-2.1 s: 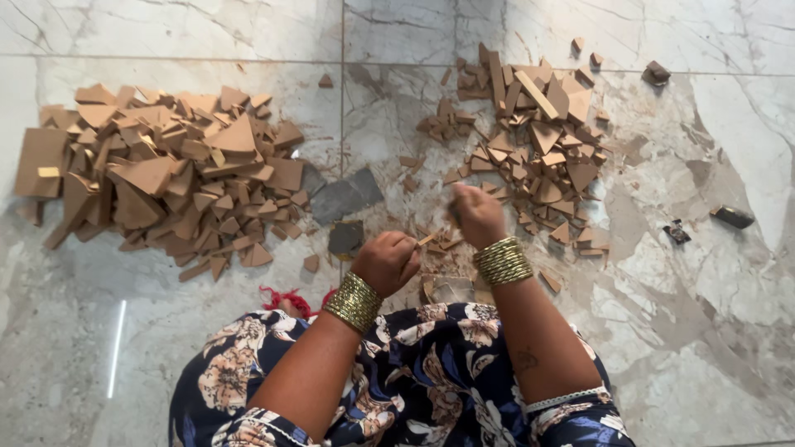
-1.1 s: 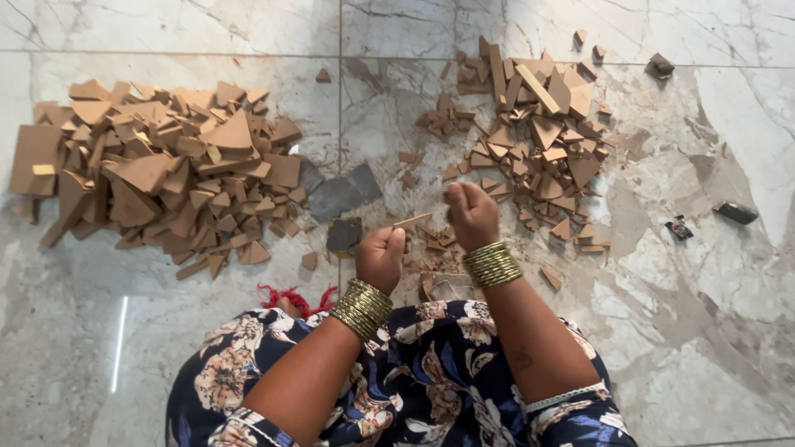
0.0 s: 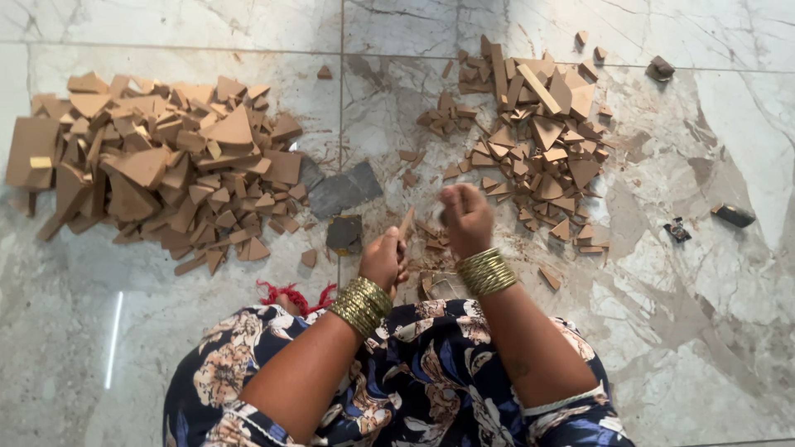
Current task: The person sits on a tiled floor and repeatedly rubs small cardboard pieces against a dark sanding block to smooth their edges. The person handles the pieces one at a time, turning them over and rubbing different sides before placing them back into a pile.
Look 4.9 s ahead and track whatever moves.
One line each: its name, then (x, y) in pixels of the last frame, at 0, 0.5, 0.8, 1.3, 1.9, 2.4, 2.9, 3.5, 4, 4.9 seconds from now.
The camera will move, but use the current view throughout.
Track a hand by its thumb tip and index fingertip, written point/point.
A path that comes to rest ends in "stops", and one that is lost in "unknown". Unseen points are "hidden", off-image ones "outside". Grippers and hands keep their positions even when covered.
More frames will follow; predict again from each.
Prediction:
dark sanding block with yellow core: (460, 207) (474, 200) (452, 232) (430, 257) (419, 225) (423, 223) (434, 229) (485, 206) (464, 215) (422, 245)
long thin cardboard strip: hidden hidden hidden (417, 244) (430, 209) (430, 205) (438, 203) (438, 229) (434, 224) (380, 214)
left hand: (395, 227)/(402, 248) (405, 232)/(413, 252) (253, 187)/(272, 181) (420, 252)/(412, 256) (414, 247)/(415, 255) (406, 234)/(406, 254) (415, 235)/(405, 254) (422, 247)/(416, 267) (415, 242)/(408, 264) (361, 194)/(363, 195)
right hand: (449, 190)/(444, 201) (456, 194)/(469, 190) (441, 240)/(447, 234) (420, 254)/(419, 245) (416, 228)/(409, 226) (420, 220)/(410, 217) (433, 214)/(429, 207) (505, 188)/(493, 188) (478, 198)/(470, 205) (422, 253)/(420, 246)

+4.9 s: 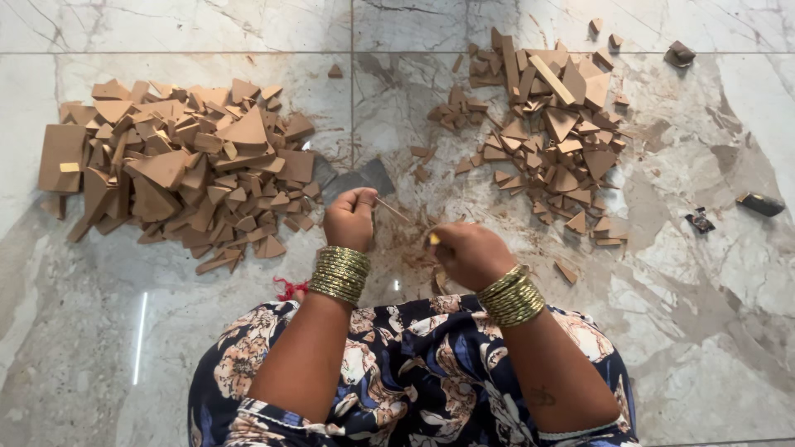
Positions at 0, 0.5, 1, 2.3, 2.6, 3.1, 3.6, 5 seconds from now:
dark sanding block with yellow core: (435, 240) (425, 248) (388, 251) (423, 230) (431, 217) (446, 200) (442, 196) (440, 211)
long thin cardboard strip: (393, 210) (398, 218) (341, 180) hidden hidden hidden hidden hidden
short cardboard strip: hidden hidden hidden (405, 231) (409, 225) (414, 211) (414, 216) (413, 218)
left hand: (374, 190)/(375, 191) (376, 196)/(379, 203) (309, 180)/(319, 183) (403, 234)/(391, 217) (400, 231)/(396, 232) (401, 215)/(408, 228) (405, 218)/(413, 236) (413, 221)/(410, 222)
right hand: (435, 247)/(433, 240) (429, 254)/(414, 234) (397, 260)/(386, 237) (413, 232)/(414, 230) (413, 216)/(416, 209) (459, 179)/(442, 185) (455, 171)/(442, 190) (422, 212)/(421, 208)

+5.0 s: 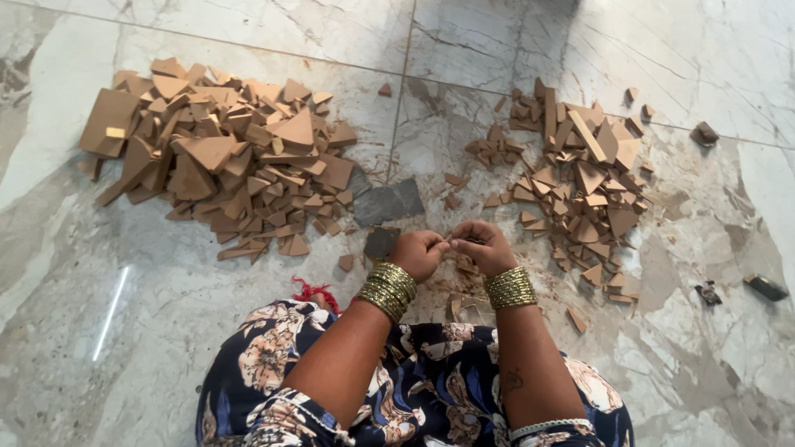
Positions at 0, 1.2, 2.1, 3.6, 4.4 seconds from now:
dark sanding block with yellow core: (473, 240) hidden (465, 251) hidden (463, 358)
left hand: (446, 245)/(441, 245) (441, 236)/(445, 247) (439, 234)/(431, 221) (421, 253)/(414, 253) (448, 355)/(458, 346)
right hand: (456, 238)/(456, 234) (471, 221)/(462, 227) (447, 258)/(459, 253) (447, 271)/(451, 269) (463, 360)/(451, 329)

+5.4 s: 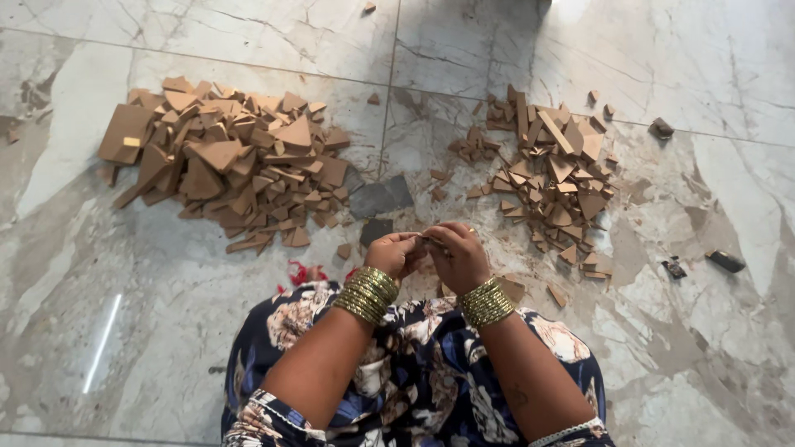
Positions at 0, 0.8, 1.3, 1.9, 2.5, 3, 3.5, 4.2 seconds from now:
dark sanding block with yellow core: (437, 245) (461, 223) (451, 220) (444, 208) (435, 240) (423, 227) (443, 218) hidden
small cardboard piece: (437, 194) (437, 194) (437, 194) hidden hidden hidden (416, 223) hidden
left hand: (418, 235)/(423, 235) (409, 228)/(410, 233) (335, 182)/(337, 185) (409, 195)/(410, 187) (429, 224)/(434, 222) (412, 214)/(427, 224) stops
right hand: (428, 246)/(428, 232) (448, 223)/(451, 212) (436, 223)/(449, 210) (431, 204)/(433, 202) (439, 234)/(433, 223) (425, 239)/(424, 212) (442, 223)/(437, 201) (423, 246)/(422, 208)

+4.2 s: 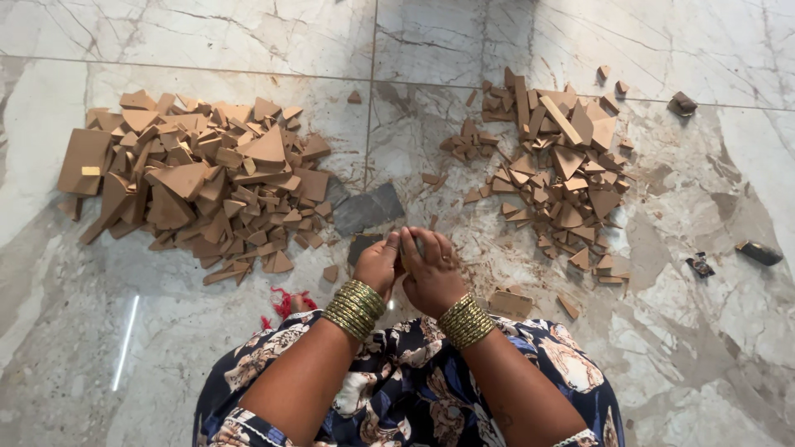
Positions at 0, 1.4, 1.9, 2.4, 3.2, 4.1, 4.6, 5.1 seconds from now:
dark sanding block with yellow core: hidden (419, 252) (435, 242) (436, 236) (435, 254) hidden hidden (421, 245)
small cardboard piece: hidden hidden (416, 257) (411, 247) (422, 256) hidden hidden (400, 246)
left hand: (392, 235)/(411, 242) (402, 254)/(410, 259) (409, 250)/(419, 260) (403, 243)/(417, 241) (414, 253)/(424, 258) (396, 247)/(407, 244) (397, 254)/(407, 243) (391, 241)/(402, 241)
right hand: (411, 273)/(407, 232) (425, 267)/(420, 219) (436, 262)/(437, 215) (434, 254)/(437, 210) (434, 271)/(432, 219) (409, 278)/(400, 232) (406, 266)/(398, 230) (419, 265)/(430, 213)

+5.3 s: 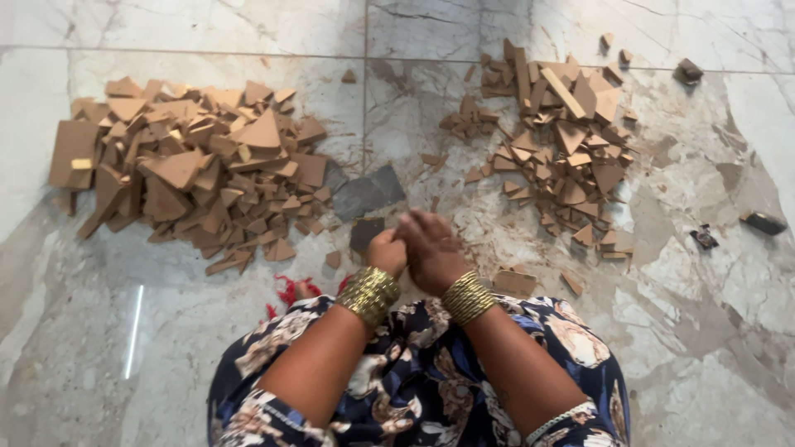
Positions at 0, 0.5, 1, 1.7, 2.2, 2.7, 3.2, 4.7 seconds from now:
dark sanding block with yellow core: (406, 227) (361, 223) (399, 221) (474, 182) (429, 262) (438, 239) (422, 239) (433, 226)
small cardboard piece: (388, 220) (349, 197) hidden hidden hidden hidden hidden hidden
triangular cardboard piece: hidden hidden hidden hidden (415, 246) (408, 237) (406, 227) (406, 228)
left hand: (406, 225)/(417, 224) (337, 192)/(351, 189) (295, 181)/(299, 172) (364, 184)/(371, 179) (407, 225)/(432, 235) (379, 207)/(421, 228) (388, 207)/(415, 233) (400, 211)/(408, 222)
right hand: (414, 256)/(411, 216) (352, 238)/(344, 192) (396, 223)/(392, 212) (467, 195)/(465, 182) (421, 262)/(416, 249) (434, 238)/(430, 213) (424, 250)/(421, 212) (425, 243)/(427, 203)

